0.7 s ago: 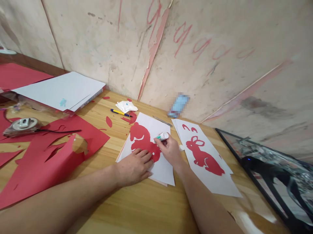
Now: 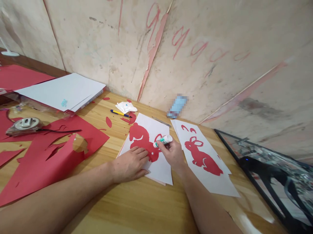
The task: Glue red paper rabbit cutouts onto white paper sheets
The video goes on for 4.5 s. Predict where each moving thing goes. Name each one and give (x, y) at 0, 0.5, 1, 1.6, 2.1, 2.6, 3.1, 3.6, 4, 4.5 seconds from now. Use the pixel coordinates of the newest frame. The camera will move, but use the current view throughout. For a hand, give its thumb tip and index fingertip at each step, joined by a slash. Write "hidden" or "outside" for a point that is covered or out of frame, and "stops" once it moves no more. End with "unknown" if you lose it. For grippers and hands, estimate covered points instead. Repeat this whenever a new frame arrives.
white and green glue stick: (163, 141) (154, 147) (156, 151) (164, 144) (154, 138) (149, 137) (153, 133) (142, 139) (144, 137) (144, 137)
left hand: (148, 172)/(150, 161) (145, 165)/(147, 155) (144, 164)/(145, 156) (148, 174)/(149, 164) (150, 178)/(149, 163) (151, 177)/(148, 160) (151, 177)/(149, 159) (150, 175)/(148, 163) (150, 176)/(148, 164) (152, 177)/(150, 157)
right hand: (158, 140)/(161, 144) (148, 148)/(154, 151) (150, 153)/(157, 156) (158, 144)/(162, 146) (148, 139)/(151, 141) (146, 140)/(150, 142) (147, 134)/(152, 137) (138, 143)/(143, 143) (139, 140)/(145, 142) (139, 140)/(145, 141)

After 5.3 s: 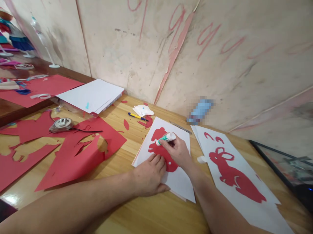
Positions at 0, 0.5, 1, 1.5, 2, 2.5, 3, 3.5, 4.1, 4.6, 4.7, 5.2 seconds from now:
white and green glue stick: (166, 138) (166, 145) (167, 140) (161, 144) (157, 144) (160, 137) (158, 139) (171, 132) (166, 139) (165, 138) (169, 136) (173, 138)
left hand: (170, 189)/(165, 167) (170, 188)/(166, 168) (169, 188)/(167, 168) (170, 189)/(169, 167) (170, 188)/(169, 167) (170, 189)/(167, 168) (170, 189)/(169, 168) (171, 189)/(170, 167) (169, 188)/(169, 167) (168, 187)/(168, 167) (168, 187)/(168, 166) (168, 183)/(169, 166)
right hand: (161, 140)/(165, 142) (161, 147)/(168, 150) (161, 143)/(167, 145) (156, 147)/(160, 148) (152, 148)/(156, 148) (154, 140)/(159, 142) (153, 141)/(159, 143) (165, 133)/(168, 135) (161, 141)/(166, 143) (159, 140)/(164, 142) (163, 137)/(167, 140) (169, 141)/(174, 143)

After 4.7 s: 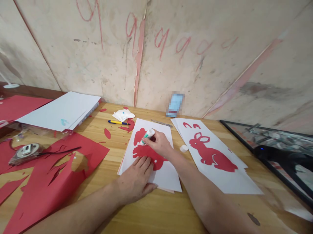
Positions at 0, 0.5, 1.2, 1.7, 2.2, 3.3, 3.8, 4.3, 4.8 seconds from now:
white and green glue stick: (148, 136) (153, 137) (153, 133) (156, 128) (157, 126) (145, 132) (148, 130) (153, 127) (149, 127)
left hand: (156, 185)/(154, 165) (155, 182)/(154, 164) (153, 180)/(152, 162) (153, 180)/(153, 162) (154, 179)/(154, 166) (143, 155)/(144, 144) stops
right hand: (143, 138)/(147, 140) (149, 141)/(154, 142) (150, 136)/(154, 136) (152, 129)/(155, 130) (152, 128)/(156, 132) (141, 136)/(145, 136) (144, 134)/(148, 134) (150, 129)/(153, 129) (144, 129)/(148, 130)

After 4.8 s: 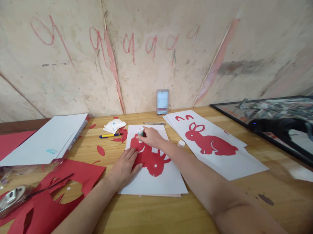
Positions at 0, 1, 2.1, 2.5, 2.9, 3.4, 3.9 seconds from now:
white and green glue stick: (141, 133) (147, 135) (134, 128) (135, 134) (135, 134) (140, 130) (137, 128)
right hand: (137, 136)/(141, 136) (144, 139)/(148, 138) (131, 132)/(136, 134) (133, 137)/(137, 136) (133, 138)/(137, 138) (138, 134)/(141, 134) (134, 132)/(137, 132)

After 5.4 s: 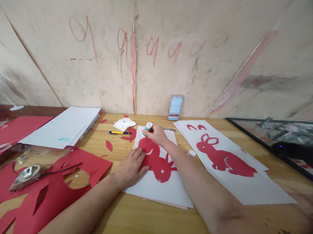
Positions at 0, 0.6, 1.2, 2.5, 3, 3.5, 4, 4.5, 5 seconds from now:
white and green glue stick: (148, 129) (141, 133) (143, 134) (140, 138) (138, 144) (138, 145) (144, 137) (143, 139) (144, 142)
red paper rabbit cutout: (155, 159) (155, 159) (155, 159) (155, 159) (155, 159) (155, 159) (155, 159) (155, 159) (149, 163)
left hand: (148, 166)/(147, 157) (149, 166)/(148, 158) (136, 153)/(140, 150) (129, 151)/(133, 144) (130, 158)/(137, 139) (131, 157)/(140, 142) stops
right hand: (143, 131)/(146, 133) (137, 137)/(140, 135) (139, 137)/(144, 138) (136, 143)/(142, 142) (138, 150)/(140, 148) (136, 151)/(140, 148) (140, 141)/(144, 141) (141, 144)/(144, 143) (142, 146)/(144, 144)

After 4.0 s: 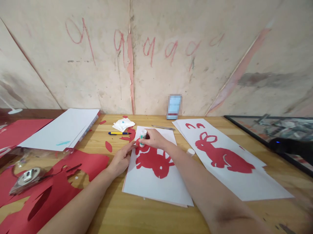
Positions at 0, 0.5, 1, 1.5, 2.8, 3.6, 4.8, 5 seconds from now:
white and green glue stick: (143, 137) (143, 139) (143, 142) (142, 129) (126, 144) (132, 149) (140, 132) (153, 118)
small white glue cap: (191, 152) (191, 152) (191, 152) (191, 152) (189, 152) (137, 144) hidden hidden
red paper rabbit cutout: (152, 157) (152, 157) (148, 162) stops
left hand: (130, 157)/(136, 142) (131, 157)/(138, 142) (131, 156)/(138, 142) (134, 147)/(133, 139) (127, 145)/(127, 139) (134, 154)/(136, 148) (130, 145)/(131, 140) (130, 143)/(131, 143)
right hand: (140, 141)/(143, 141) (140, 144)/(144, 143) (141, 146)/(143, 144) (141, 131)/(141, 129) (186, 147)/(185, 146) (140, 144)/(138, 139) (145, 125)/(143, 122) (157, 111)/(156, 109)

